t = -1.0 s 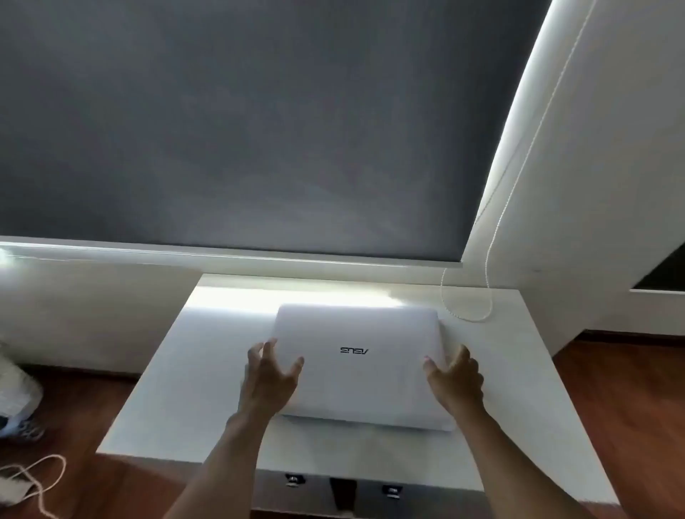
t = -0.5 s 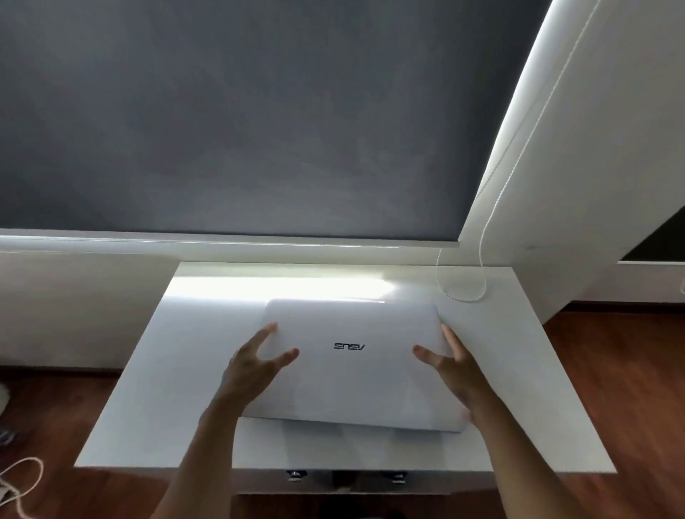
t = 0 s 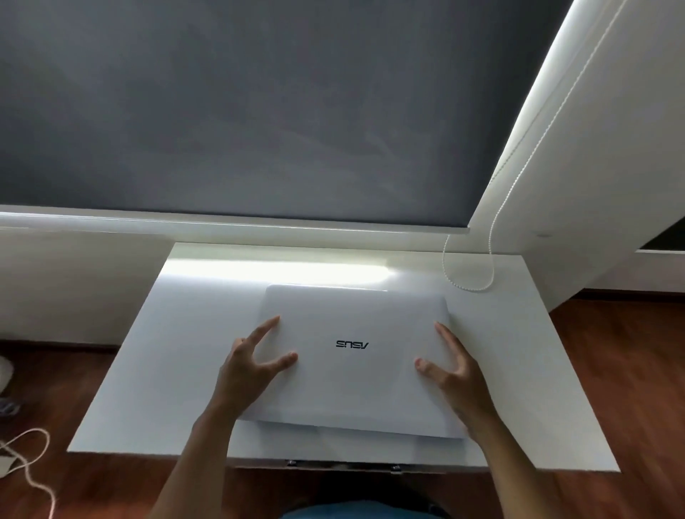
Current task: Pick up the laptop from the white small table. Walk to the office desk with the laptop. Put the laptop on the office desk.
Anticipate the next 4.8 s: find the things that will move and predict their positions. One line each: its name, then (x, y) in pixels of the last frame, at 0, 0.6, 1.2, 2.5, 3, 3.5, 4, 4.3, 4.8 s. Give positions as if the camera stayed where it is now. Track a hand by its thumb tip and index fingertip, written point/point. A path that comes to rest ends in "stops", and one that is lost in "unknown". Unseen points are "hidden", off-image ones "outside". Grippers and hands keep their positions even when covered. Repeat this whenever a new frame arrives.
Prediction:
white ASUS laptop: (353, 354) (343, 429) outside hidden hidden hidden hidden hidden hidden
left hand: (295, 354)/(278, 317) (283, 477)/(240, 441) unknown
right hand: (417, 361)/(434, 322) (405, 394)/(400, 347) outside unknown

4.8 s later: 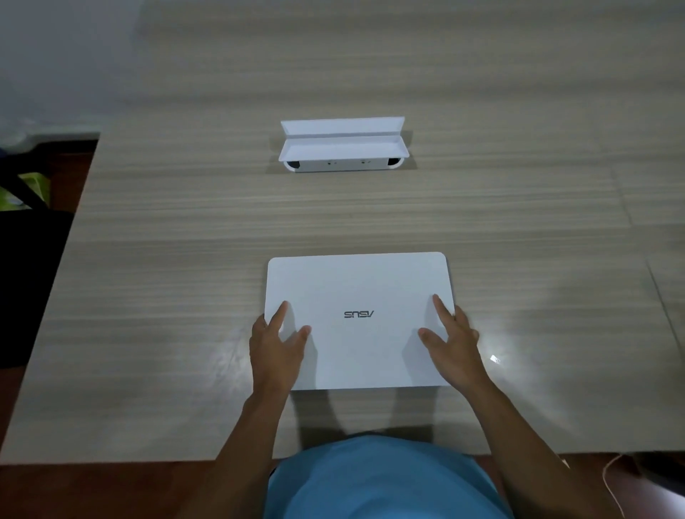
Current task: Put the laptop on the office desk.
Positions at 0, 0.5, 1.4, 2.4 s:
white ASUS laptop: (360, 319) (358, 326) (359, 317) (352, 237)
left hand: (306, 324)/(281, 302) (304, 331)/(281, 309) (333, 386)/(291, 322) (328, 298)/(289, 241)
right hand: (423, 327)/(436, 296) (422, 341)/(436, 309) (404, 387)/(434, 323) (396, 293)/(424, 244)

